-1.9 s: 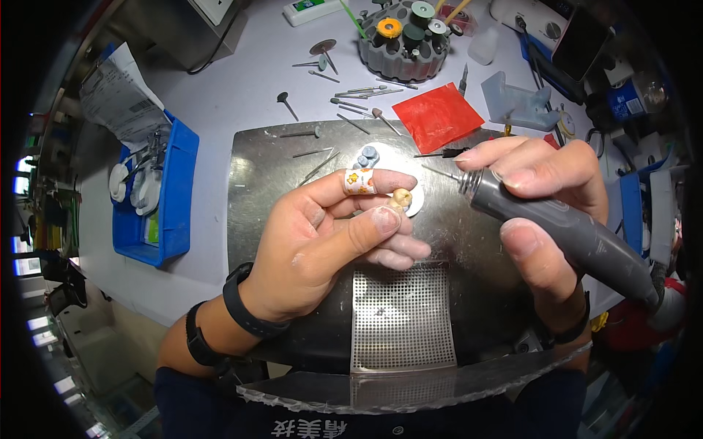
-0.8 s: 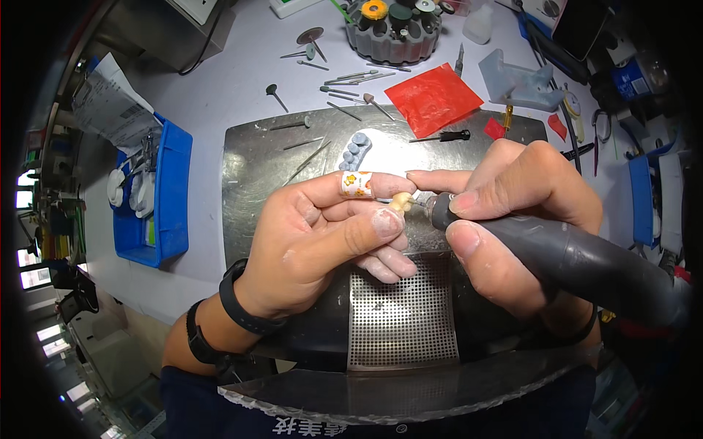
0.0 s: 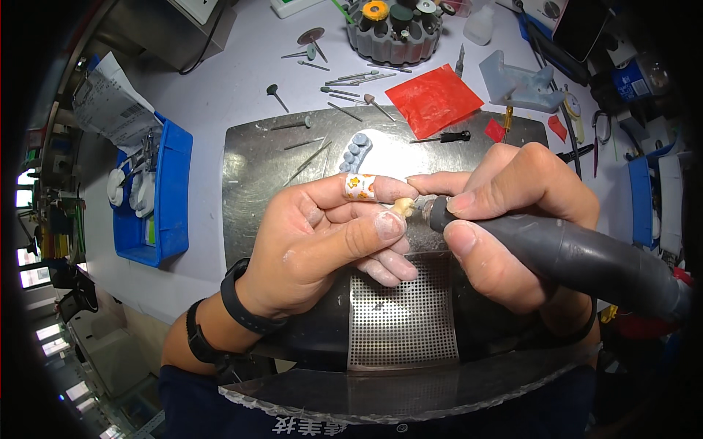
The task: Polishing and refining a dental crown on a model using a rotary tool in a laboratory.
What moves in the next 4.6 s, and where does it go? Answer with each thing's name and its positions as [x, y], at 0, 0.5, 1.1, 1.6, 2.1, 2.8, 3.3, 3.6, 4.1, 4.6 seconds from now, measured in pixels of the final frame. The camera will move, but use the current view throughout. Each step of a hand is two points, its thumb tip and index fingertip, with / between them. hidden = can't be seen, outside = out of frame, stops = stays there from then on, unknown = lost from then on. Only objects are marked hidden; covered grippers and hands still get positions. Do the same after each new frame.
dark gray rotary handpiece: [549, 249] [551, 254] [573, 249] [550, 270] stops
right hand: [459, 233]/[475, 211] [464, 237]/[476, 215] [491, 242]/[504, 208] [450, 235]/[468, 224] [444, 235]/[465, 218] [446, 235]/[464, 221] [447, 237]/[463, 221] [447, 237]/[466, 223] [442, 235]/[459, 220] [450, 237]/[466, 222]

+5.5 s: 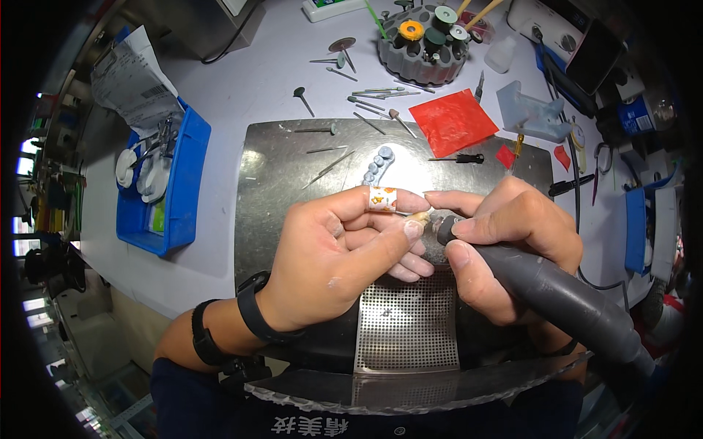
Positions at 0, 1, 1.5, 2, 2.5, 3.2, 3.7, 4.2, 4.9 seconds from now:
dark gray rotary handpiece: [540, 282] [576, 244] [584, 233] [573, 254] [570, 290] [548, 294] [600, 213] [550, 102] [549, 101]
yellowish dental bridge: [420, 218] [416, 209] [395, 203] [403, 208] [409, 220] [409, 223] [409, 211] [397, 220] [403, 216]
left hand: [406, 226]/[415, 202] [400, 218]/[415, 194] [371, 228]/[412, 201] [395, 222]/[409, 179] [404, 249]/[416, 209] [401, 248]/[411, 212] [399, 231]/[414, 192] [392, 237]/[409, 196] [394, 232]/[415, 220]
right hand: [454, 246]/[469, 235] [517, 227]/[518, 203] [536, 214]/[529, 189] [520, 249]/[516, 212] [493, 283]/[509, 246] [454, 263]/[475, 242] [564, 185]/[547, 180] [546, 93]/[526, 108] [429, 248]/[413, 215]

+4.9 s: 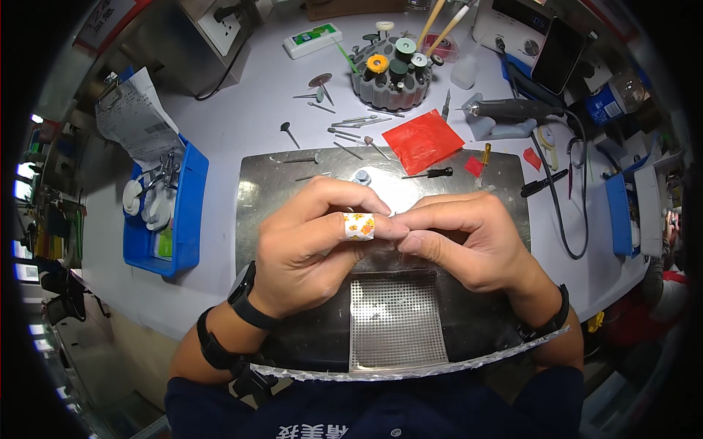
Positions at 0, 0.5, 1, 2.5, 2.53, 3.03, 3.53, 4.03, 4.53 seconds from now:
yellowish dental bridge: [382, 228] [386, 226] [380, 222] [418, 270] [418, 270] [415, 266] hidden hidden hidden
blue-gray dental model on white base: [380, 195] [371, 208] [374, 208] [391, 220] [391, 221] [397, 217] [400, 212] [394, 207] [385, 204]
small black screwdriver: [431, 173] [431, 173] [431, 173] [431, 173] [431, 173] [431, 173] [431, 173] [431, 173] [436, 195]
left hand: [374, 242]/[389, 229] [359, 237]/[360, 208] [358, 242]/[359, 205] [385, 276]/[398, 269] [384, 276]/[395, 269] [379, 272]/[387, 258] [387, 248]/[391, 216] [384, 240]/[391, 221] [378, 231]/[385, 215]
right hand: [404, 253]/[388, 226] [396, 231]/[400, 217] [396, 235]/[385, 207] [419, 241]/[414, 221] [419, 242]/[414, 222] [411, 244]/[411, 227] [424, 234]/[419, 217] [461, 181]/[462, 166] [445, 199]/[449, 188]

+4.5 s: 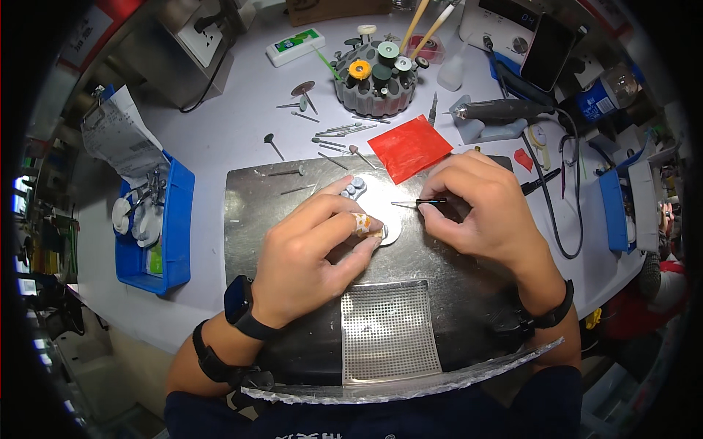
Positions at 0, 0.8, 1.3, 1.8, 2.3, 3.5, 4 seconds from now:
blue-gray dental model on white base: [371, 214] [372, 209] [365, 206] [370, 209] [372, 207] [360, 203] [365, 207]
small black screwdriver: [423, 203] [401, 242] [388, 243] [381, 243] hidden [386, 226] hidden
left hand: [365, 242]/[372, 226] [368, 241]/[373, 225] [358, 244]/[359, 229] [363, 242]/[364, 225] [359, 242]/[361, 227] [359, 229]/[355, 212] [359, 238]/[354, 221]
right hand: [433, 206]/[436, 194] [400, 247]/[397, 231] [392, 243]/[387, 236] [391, 253]/[383, 230] [398, 255]/[378, 231] [394, 233]/[374, 210] [399, 246]/[374, 232]

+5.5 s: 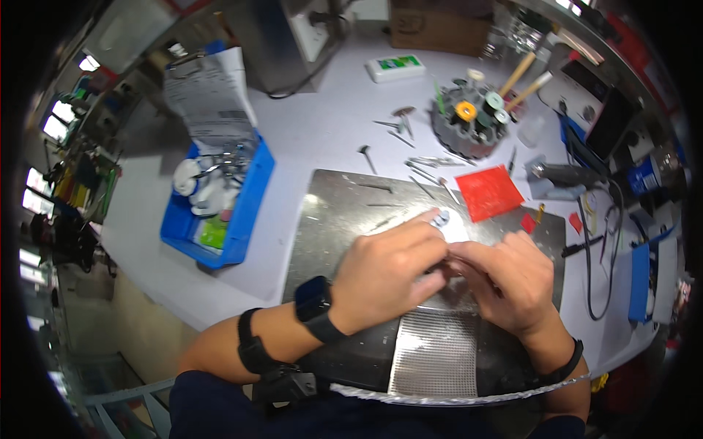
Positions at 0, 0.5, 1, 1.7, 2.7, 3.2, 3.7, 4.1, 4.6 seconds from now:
yellowish dental bridge: hidden hidden hidden hidden [450, 271] [473, 262] [452, 239] hidden hidden
blue-gray dental model on white base: [450, 236] [465, 240] [473, 245] [454, 247] [450, 251] [452, 251] stops
left hand: [438, 271]/[440, 254] [452, 274]/[450, 258] [456, 272]/[454, 253] [442, 272]/[444, 257] [440, 288]/[453, 219] [440, 286]/[452, 228] [422, 259]/[418, 243] [216, 210]/[215, 197] [266, 177]/[266, 170]
right hand: [467, 271]/[459, 249] [475, 270]/[468, 224] [489, 260]/[476, 217] [493, 266]/[465, 238] [456, 276]/[460, 266] [467, 272]/[473, 261] [494, 258]/[495, 244] [500, 247]/[501, 244] [499, 248]/[499, 247]

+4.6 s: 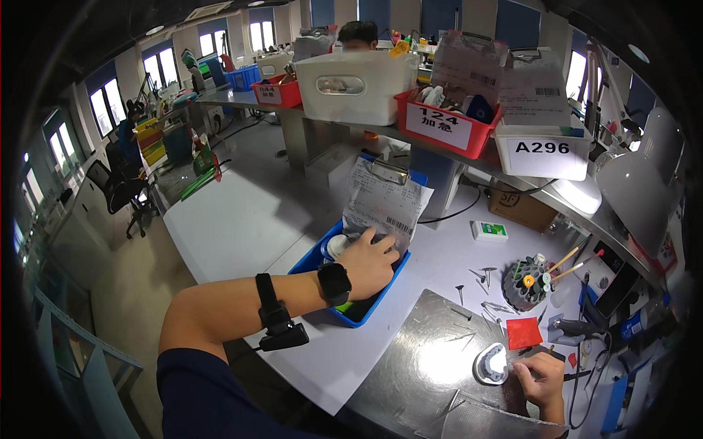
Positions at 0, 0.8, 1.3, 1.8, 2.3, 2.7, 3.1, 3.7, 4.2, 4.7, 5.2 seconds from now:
blue-gray dental model on white base: [492, 364] [492, 364] [492, 361] [494, 367] [493, 359] [494, 368] [496, 367] [498, 375] [498, 378] [499, 388] [498, 394]
small white dental crown: hidden hidden [481, 315] [500, 360] [504, 363] [508, 365] [505, 360] [508, 364] [508, 363] [510, 373] [509, 377]
left hand: [381, 273]/[380, 267] [376, 269]/[377, 263] [486, 335]/[487, 329] [490, 374]/[499, 352] [467, 372]/[487, 357] [476, 383]/[494, 361] [478, 381]/[497, 355] [485, 384]/[498, 351] [487, 384]/[496, 352] [483, 396]/[502, 362] [492, 398]/[498, 362]
right hand: [519, 366]/[518, 365] [508, 369]/[510, 367] [497, 374]/[508, 360] [511, 371]/[516, 362] [513, 366]/[515, 356] [511, 373]/[514, 364] [507, 379]/[516, 362] [497, 387]/[519, 364] [491, 386]/[517, 364] [499, 394]/[519, 376] [489, 398]/[518, 380]

